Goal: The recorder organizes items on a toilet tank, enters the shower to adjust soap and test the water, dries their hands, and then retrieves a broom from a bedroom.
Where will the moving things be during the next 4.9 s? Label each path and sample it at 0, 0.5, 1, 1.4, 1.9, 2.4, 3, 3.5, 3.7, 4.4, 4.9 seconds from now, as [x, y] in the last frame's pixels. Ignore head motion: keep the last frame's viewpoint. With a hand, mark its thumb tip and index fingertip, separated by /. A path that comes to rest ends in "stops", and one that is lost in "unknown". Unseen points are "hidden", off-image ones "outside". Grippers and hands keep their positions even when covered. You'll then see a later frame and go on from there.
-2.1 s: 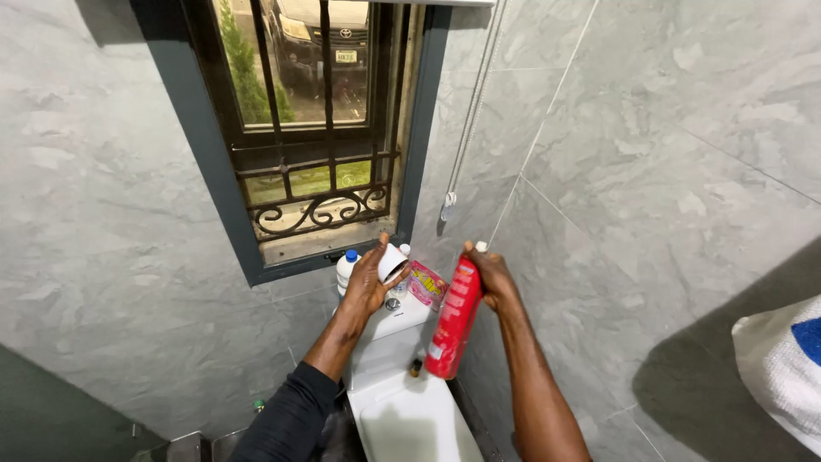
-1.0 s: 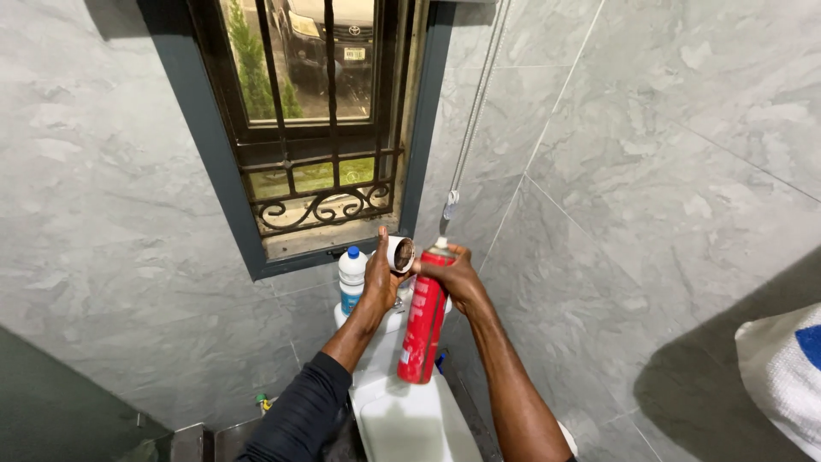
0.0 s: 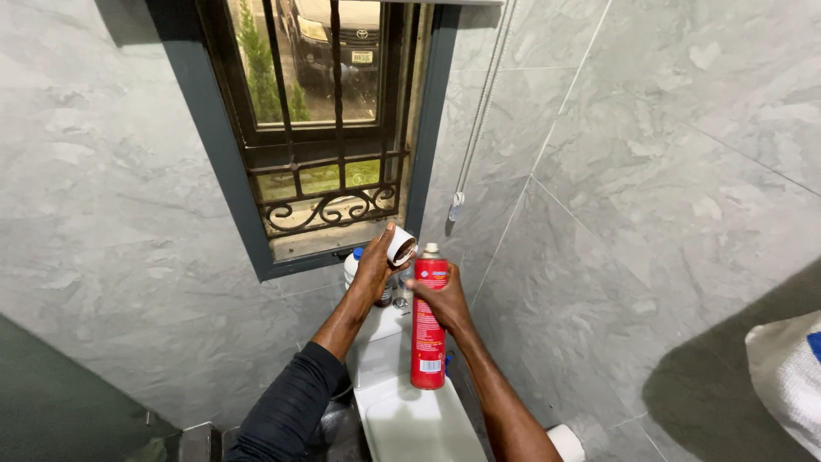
red aerosol can: [430, 321] [428, 314] [429, 319] [430, 322] [431, 323] [433, 316] [429, 322] [417, 321] [417, 312] [443, 305] [497, 279]
white plastic cap: [402, 246] [412, 248] [414, 248] [416, 249] [416, 249] [412, 248] [404, 254] [413, 255] [414, 248] [453, 241] [509, 224]
left hand: [389, 226]/[401, 237] [418, 235]/[413, 234] [425, 243]/[417, 232] [432, 271]/[415, 234] [432, 265]/[414, 239] [428, 253]/[413, 245] [418, 279]/[410, 251] [428, 267]/[412, 238] [428, 254]/[404, 228] [464, 248]/[453, 229] [453, 258]/[448, 247]
right hand: [412, 278]/[432, 264] [401, 285]/[424, 258] [400, 286]/[425, 264] [406, 286]/[427, 265] [406, 285]/[428, 265] [396, 291]/[418, 274] [393, 296]/[413, 269] [399, 291]/[417, 274] [407, 285]/[423, 265] [444, 276]/[450, 258] [490, 249]/[504, 242]

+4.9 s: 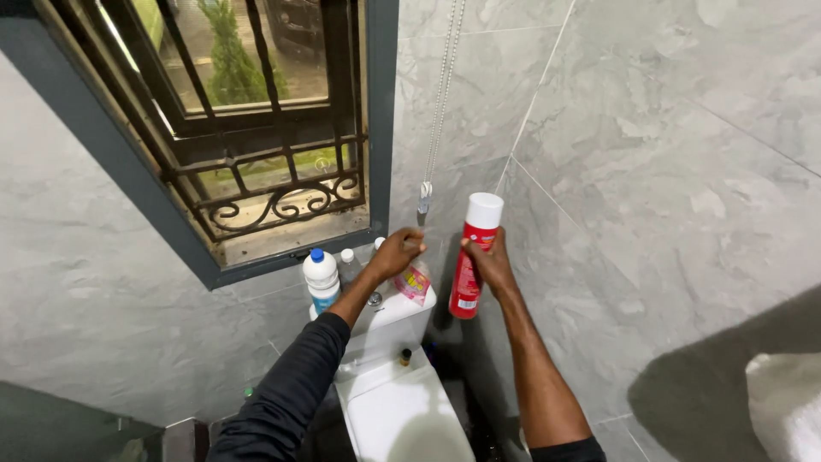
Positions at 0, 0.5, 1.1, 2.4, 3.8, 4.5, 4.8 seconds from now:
red aerosol can: [471, 272] [458, 250] [429, 246] [415, 246] stops
white plastic cap: [484, 210] [474, 215] [442, 218] [417, 216] stops
pink and yellow packet: [412, 282] [414, 275] [409, 268] [407, 269] [406, 255] stops
left hand: [425, 249]/[420, 235] [405, 292]/[419, 270] [400, 286]/[413, 271] [408, 285]/[411, 266] [418, 282]/[419, 254] [417, 278]/[422, 255] [408, 274]/[415, 249]
right hand: [463, 240]/[479, 231] [452, 243]/[471, 225] [424, 241]/[442, 224] [405, 241]/[419, 221] [407, 243]/[418, 225] [405, 244]/[418, 228] [409, 242]/[425, 232]

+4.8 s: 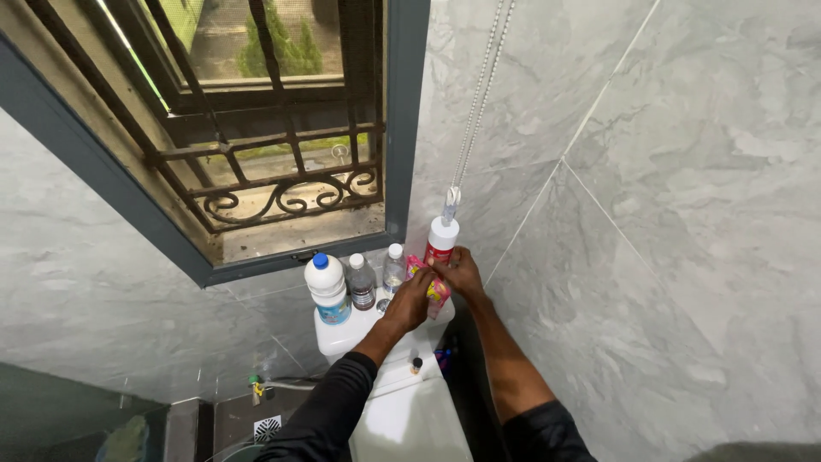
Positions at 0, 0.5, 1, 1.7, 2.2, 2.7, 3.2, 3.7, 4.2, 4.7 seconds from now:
pink and yellow packet: [428, 284] [428, 287] [432, 286] [437, 297] [435, 312] stops
left hand: [426, 300]/[436, 273] [415, 308]/[420, 282] [400, 318]/[401, 295] [388, 330]/[389, 306] [367, 339]/[363, 311] [336, 363]/[327, 332] [279, 420]/[262, 380] outside outside outside
right hand: [430, 261]/[450, 249] [442, 285]/[446, 284] [449, 294]/[457, 287] [453, 307]/[472, 296] [445, 315]/[477, 303] [409, 331]/[438, 304] [343, 374]/[370, 334] outside/[261, 407] outside outside

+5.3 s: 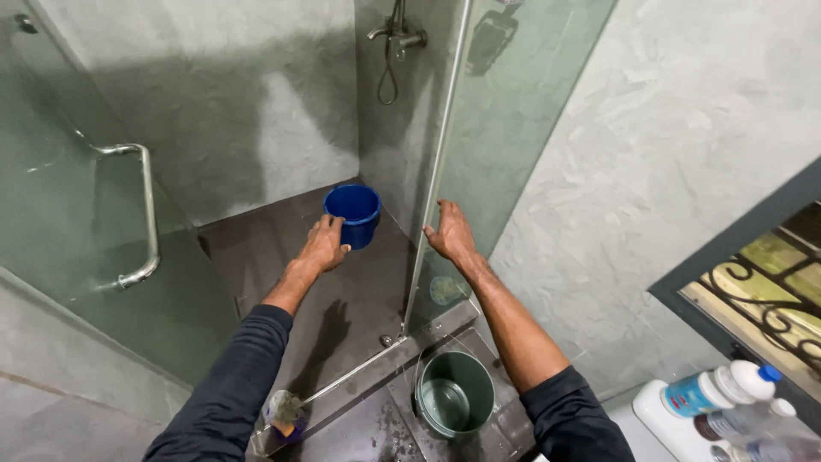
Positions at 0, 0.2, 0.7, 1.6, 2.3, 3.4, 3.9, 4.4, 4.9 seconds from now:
left hand: [349, 248]/[341, 217] [341, 247]/[333, 216] [327, 218]/[319, 188] [339, 181]/[331, 153] [359, 163]/[354, 139] [370, 117]/[373, 102] [408, 75]/[416, 63] [474, 10]/outside [508, 1]/outside
right hand: [424, 227]/[440, 200] [408, 228]/[422, 202] [371, 215]/[385, 189] [371, 174]/[385, 152] [377, 154]/[390, 133] [384, 112]/[401, 100] [434, 39]/[448, 20] outside outside

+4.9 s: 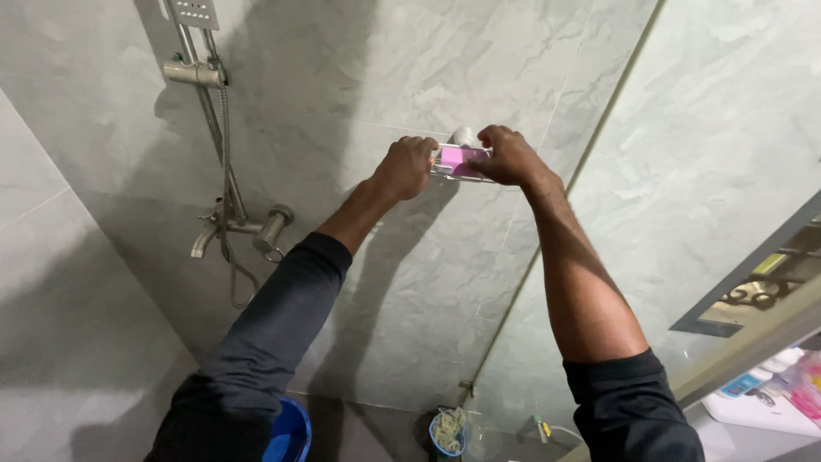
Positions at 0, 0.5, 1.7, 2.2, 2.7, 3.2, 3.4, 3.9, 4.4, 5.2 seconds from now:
pink soap bar: [463, 159] [457, 159] [467, 131] [459, 134] [452, 134] [462, 128] [463, 132] [465, 150] [466, 154] [461, 161]
left hand: [428, 163]/[433, 147] [440, 149]/[432, 152] [453, 131]/[445, 138] [457, 133]/[453, 109] [443, 125]/[438, 123] [443, 126]/[446, 123] [444, 129]/[441, 124] [445, 157]/[444, 142] [446, 162]/[445, 145] [449, 164]/[444, 153]
right hand: [469, 160]/[483, 136] [462, 174]/[469, 154] [502, 103]/[482, 129] [462, 131]/[470, 124] [459, 158]/[479, 125] [470, 152]/[482, 118] [470, 153]/[483, 122] [480, 159]/[484, 142] [472, 162]/[484, 147] [466, 166]/[481, 156]

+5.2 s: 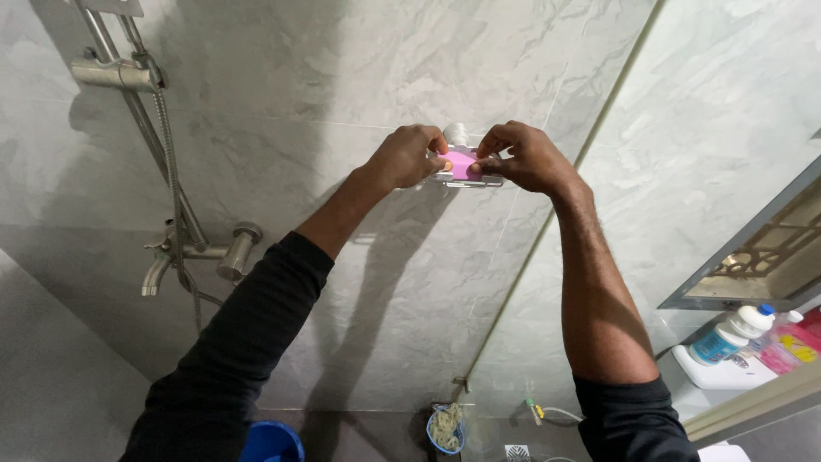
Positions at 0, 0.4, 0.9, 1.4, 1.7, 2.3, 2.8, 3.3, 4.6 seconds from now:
left hand: [448, 169]/[441, 155] [449, 170]/[444, 156] [448, 168]/[442, 153] [441, 162]/[434, 148] [419, 179]/[406, 160] [313, 273]/[303, 264] [193, 330]/[152, 329] [113, 371]/[53, 382] [129, 339]/[94, 337]
right hand: [471, 171]/[485, 158] [472, 171]/[479, 153] [465, 180]/[473, 153] [461, 182]/[471, 154] [462, 182]/[473, 154] [497, 169]/[509, 156] [310, 287]/[317, 254] [249, 325]/[259, 309] [224, 326]/[221, 324]

